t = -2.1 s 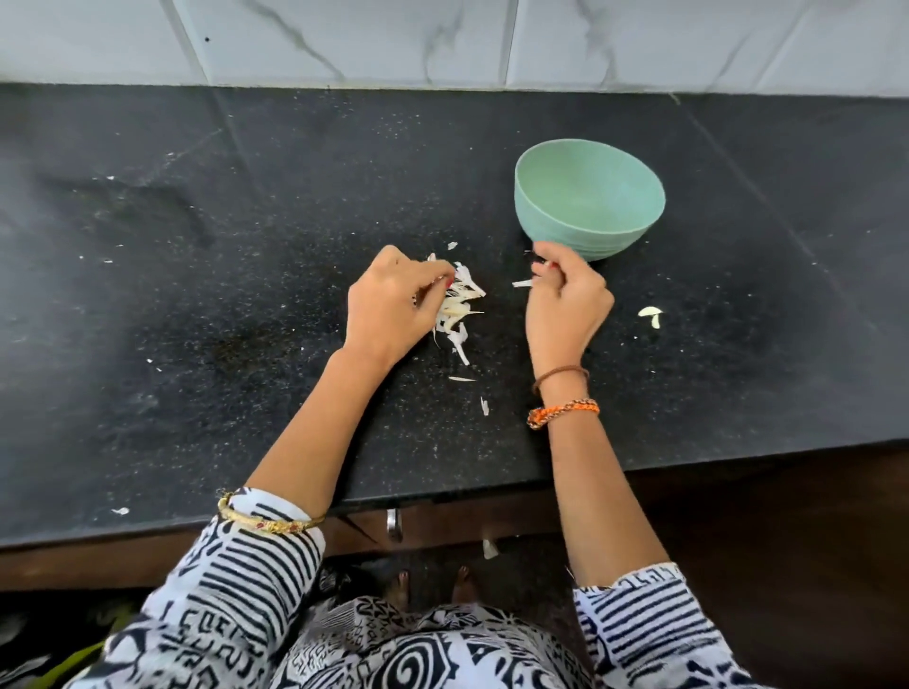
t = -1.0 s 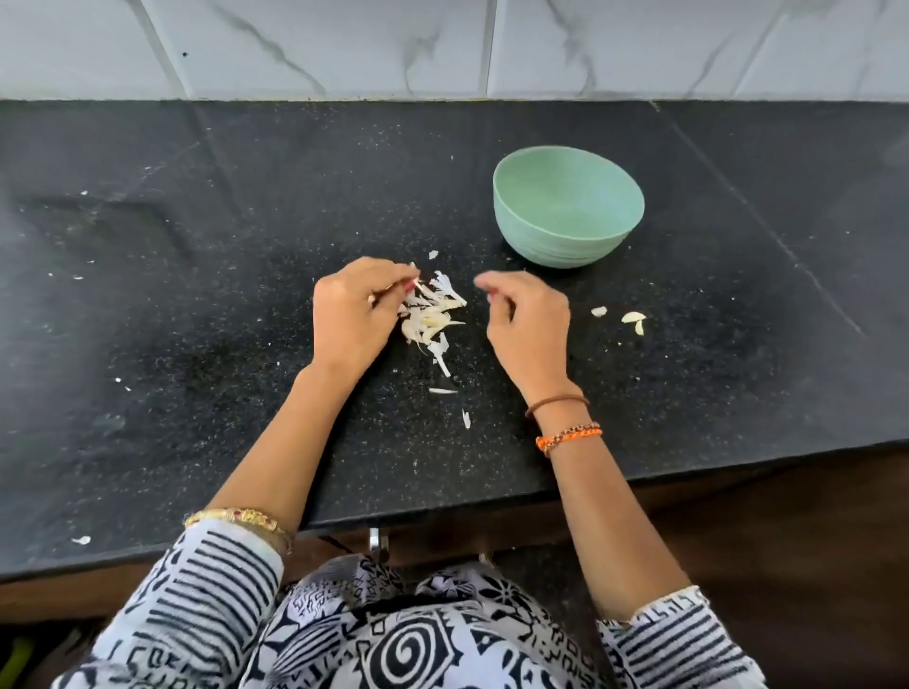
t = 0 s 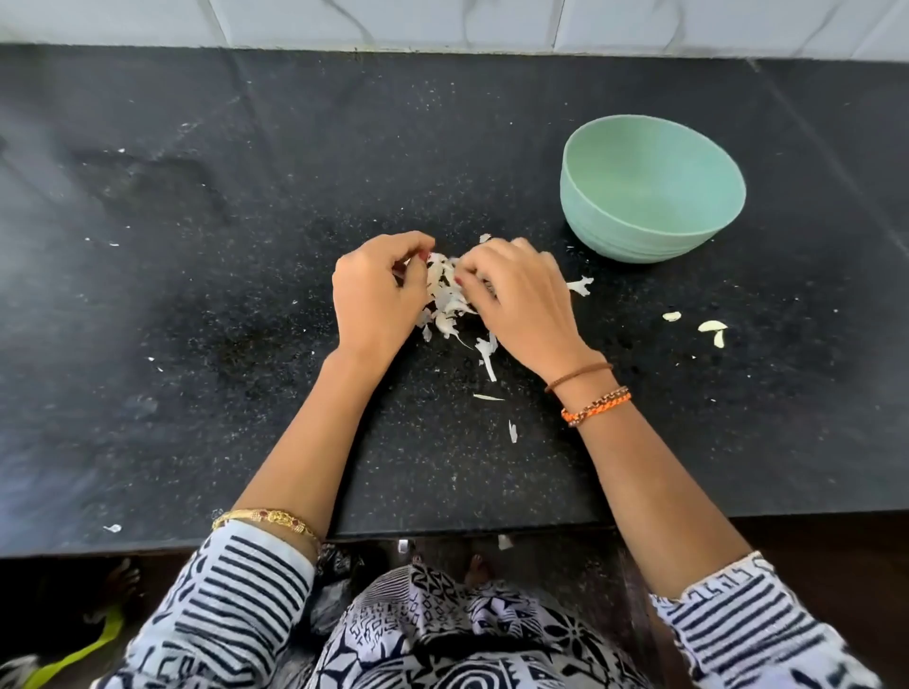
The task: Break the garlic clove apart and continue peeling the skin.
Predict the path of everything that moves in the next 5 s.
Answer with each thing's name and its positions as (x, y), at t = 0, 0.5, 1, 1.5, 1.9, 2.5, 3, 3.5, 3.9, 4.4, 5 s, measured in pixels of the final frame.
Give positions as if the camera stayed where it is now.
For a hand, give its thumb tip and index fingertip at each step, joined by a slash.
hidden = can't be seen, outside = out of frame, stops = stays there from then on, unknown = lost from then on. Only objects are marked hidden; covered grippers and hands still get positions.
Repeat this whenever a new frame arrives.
long slender garlic clove: hidden (474, 260) (463, 259) (458, 244) (450, 249) (478, 243) (472, 253) (473, 257) (472, 260) (477, 258) (504, 223)
left hand: (415, 252)/(430, 238) (461, 253)/(468, 255) (448, 251)/(458, 240) (449, 244)/(456, 220) (431, 254)/(437, 237) (449, 255)/(450, 240) (460, 248)/(477, 243) (461, 264)/(473, 279) (459, 261)/(473, 273) (462, 260)/(469, 275) (431, 244)/(407, 289)
right hand: (461, 266)/(461, 276) (485, 260)/(477, 243) (475, 257)/(462, 253) (475, 248)/(464, 242) (468, 249)/(457, 241) (496, 241)/(482, 226) (484, 260)/(474, 246) (490, 260)/(477, 246) (485, 261)/(473, 249) (486, 259)/(477, 247) (505, 242)/(503, 233)

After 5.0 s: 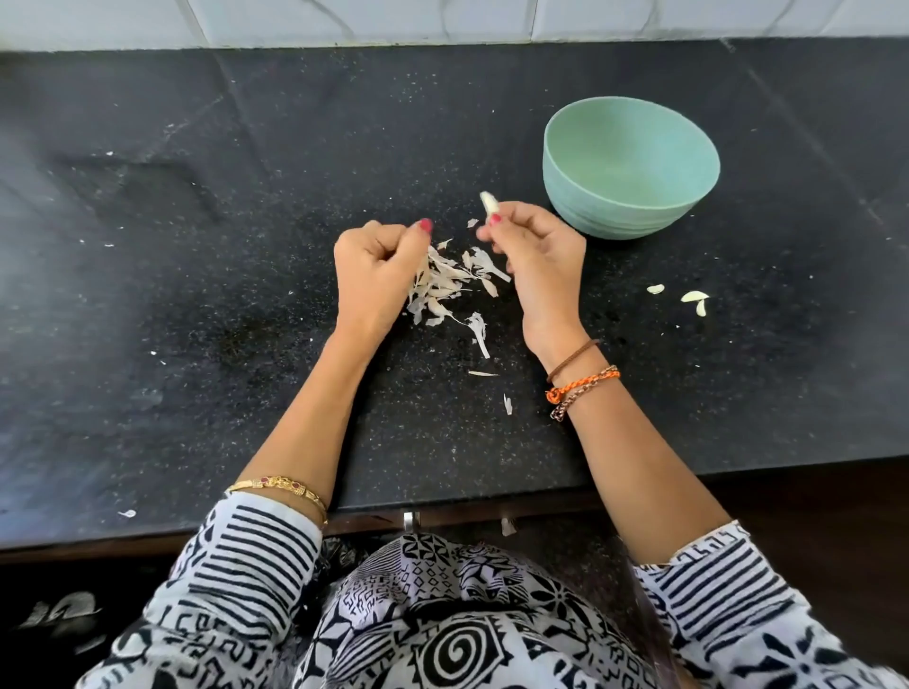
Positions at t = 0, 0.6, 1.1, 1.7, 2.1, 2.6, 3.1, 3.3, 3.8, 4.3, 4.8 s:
long slender garlic clove: (490, 205) (455, 243) (461, 232) (465, 239) (462, 251) (472, 238) (467, 244) (467, 254) (449, 239) (464, 255) (463, 261)
left hand: (421, 228)/(399, 272) (447, 228)/(445, 242) (455, 240)/(455, 245) (449, 236)/(452, 222) (446, 245)/(455, 250) (441, 233)/(449, 244) (460, 243)/(461, 227) (453, 252)/(458, 228) (437, 241)/(433, 229) (452, 256)/(413, 241) (457, 260)/(420, 247)
right hand: (492, 224)/(489, 215) (458, 249)/(456, 229) (469, 244)/(468, 224) (484, 237)/(468, 243) (482, 239)/(470, 246) (477, 232)/(466, 233) (476, 238)/(472, 233) (479, 245)/(468, 245) (469, 251)/(459, 241) (482, 252)/(473, 262) (502, 236)/(492, 232)

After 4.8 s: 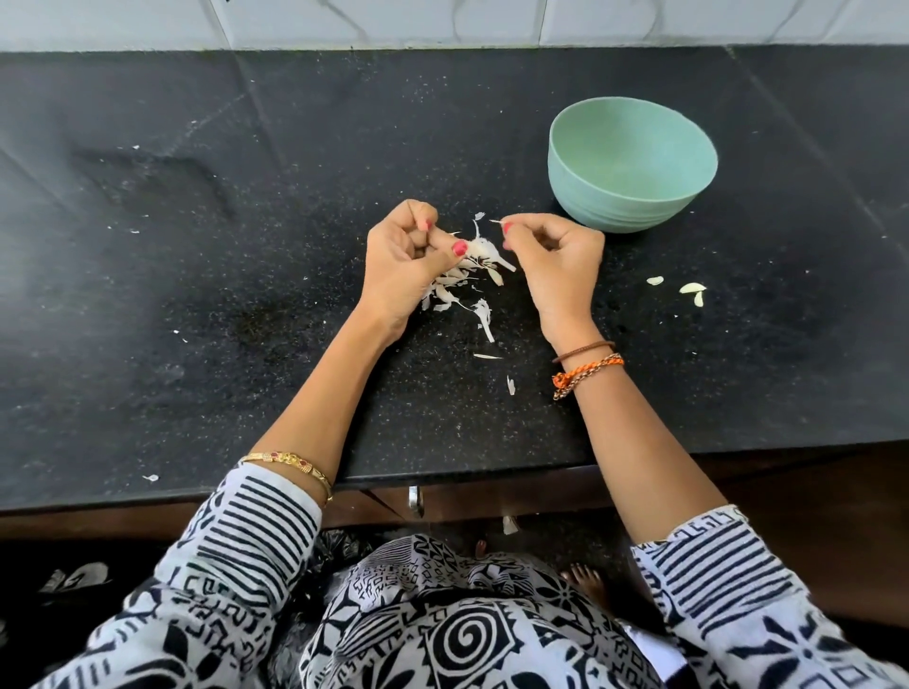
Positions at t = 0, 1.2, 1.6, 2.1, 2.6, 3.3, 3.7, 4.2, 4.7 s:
long slender garlic clove: (470, 249) (476, 255) (458, 232) (469, 241) (469, 243) (473, 231) (470, 243) (464, 249) (478, 244)
left hand: (465, 247)/(429, 234) (463, 251)/(434, 263) (448, 237)/(418, 238) (463, 243)/(448, 237) (462, 233)/(476, 230) (469, 231)/(466, 231) (464, 246)/(467, 239) (452, 245)/(457, 231) (474, 247)/(478, 241)
right hand: (508, 226)/(498, 222) (491, 237)/(476, 243) (484, 237)/(499, 253) (477, 241)/(471, 231) (482, 236)/(478, 238) (489, 231)/(479, 228) (477, 243)/(469, 240) (468, 248)/(465, 249) (484, 233)/(479, 232)

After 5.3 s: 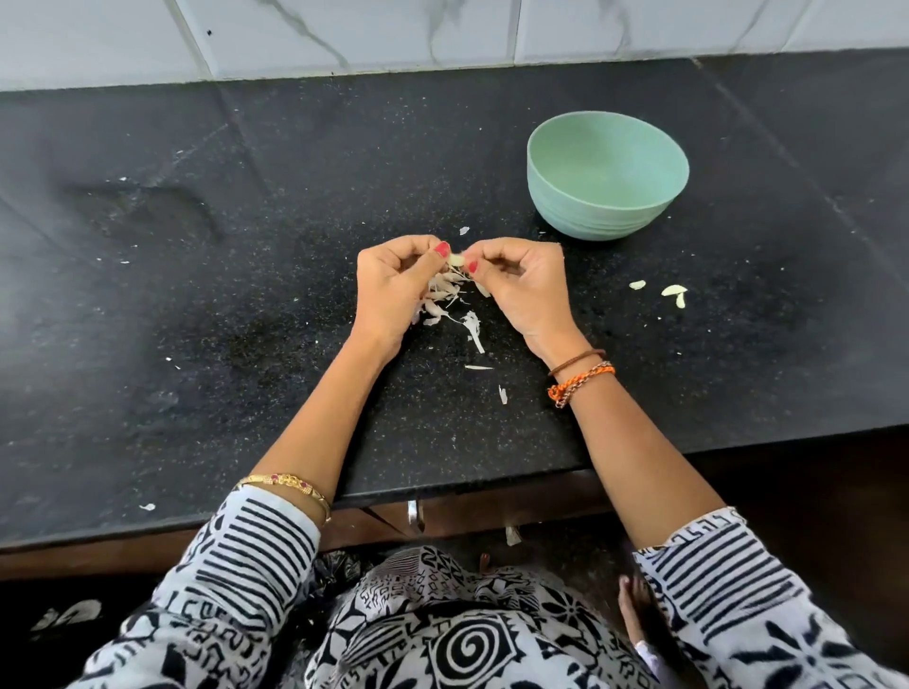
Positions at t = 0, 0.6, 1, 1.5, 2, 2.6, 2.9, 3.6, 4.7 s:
long slender garlic clove: (456, 260) (462, 256) (466, 250) (465, 253) (457, 240) (475, 243) (627, 244) (671, 309) (671, 309)
left hand: (443, 249)/(450, 259) (449, 254)/(454, 250) (459, 249)/(458, 249) (457, 254)/(457, 257) (443, 238)/(443, 229) (440, 247)/(450, 235) (467, 263)/(476, 236) (403, 263)/(418, 249) (441, 228)/(441, 231)
right hand: (462, 263)/(456, 245) (466, 240)/(462, 262) (474, 239)/(463, 248) (470, 241)/(479, 268) (476, 255)/(467, 246) (488, 246)/(480, 228) (628, 247)/(636, 236) (511, 271)/(499, 242) (477, 229)/(472, 220)

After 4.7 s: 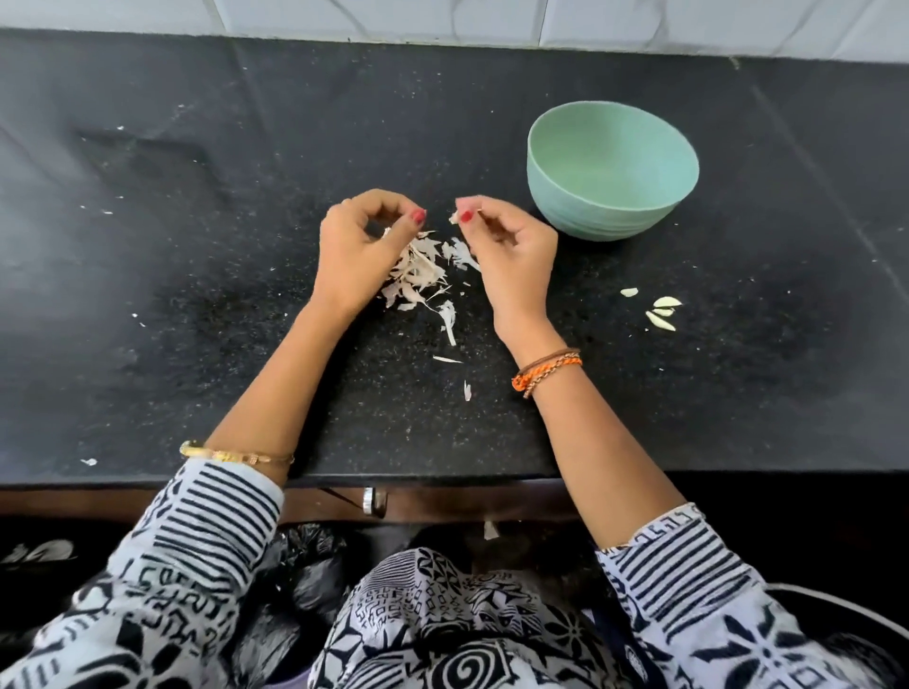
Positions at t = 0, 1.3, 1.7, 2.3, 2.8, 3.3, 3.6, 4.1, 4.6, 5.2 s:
left hand: (424, 209)/(424, 213) (446, 231)/(454, 232) (445, 219)/(453, 220) (407, 193)/(409, 222) (453, 205)/(461, 202) (443, 227)/(450, 227) (433, 197)/(430, 224) (453, 212)/(461, 210) (436, 216)/(445, 224) (465, 223)/(470, 214)
right hand: (463, 215)/(458, 204) (462, 227)/(456, 224) (460, 216)/(453, 209) (454, 211)/(446, 203) (466, 205)/(461, 200) (455, 213)/(447, 213) (465, 208)/(457, 207) (464, 201)/(463, 209) (454, 214)/(455, 234) (473, 212)/(464, 217)

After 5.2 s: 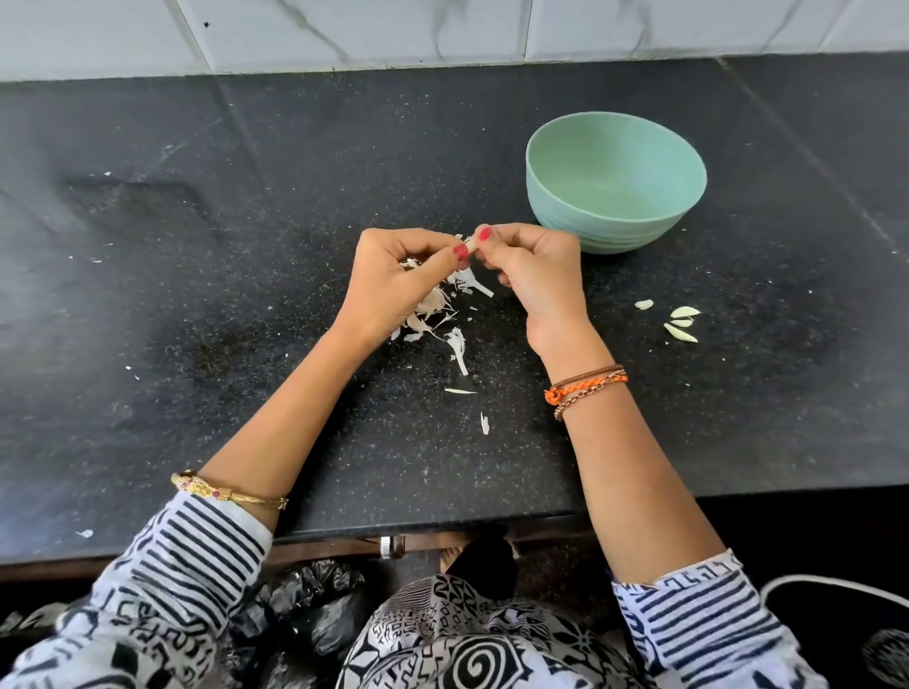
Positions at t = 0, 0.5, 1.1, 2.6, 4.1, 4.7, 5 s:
short pale garlic clove: (470, 244) (465, 247) (450, 229) (451, 238) (457, 240) (447, 243) (457, 233)
left hand: (468, 248)/(473, 237) (458, 246)/(458, 262) (448, 237)/(443, 249) (432, 217)/(425, 267) (456, 230)/(455, 238) (438, 223)/(450, 241) (452, 234)/(463, 234)
right hand: (475, 234)/(467, 241) (471, 237)/(462, 242) (474, 206)/(458, 216) (472, 241)/(470, 230) (452, 233)/(456, 252) (446, 253)/(441, 236) (458, 242)/(449, 227)

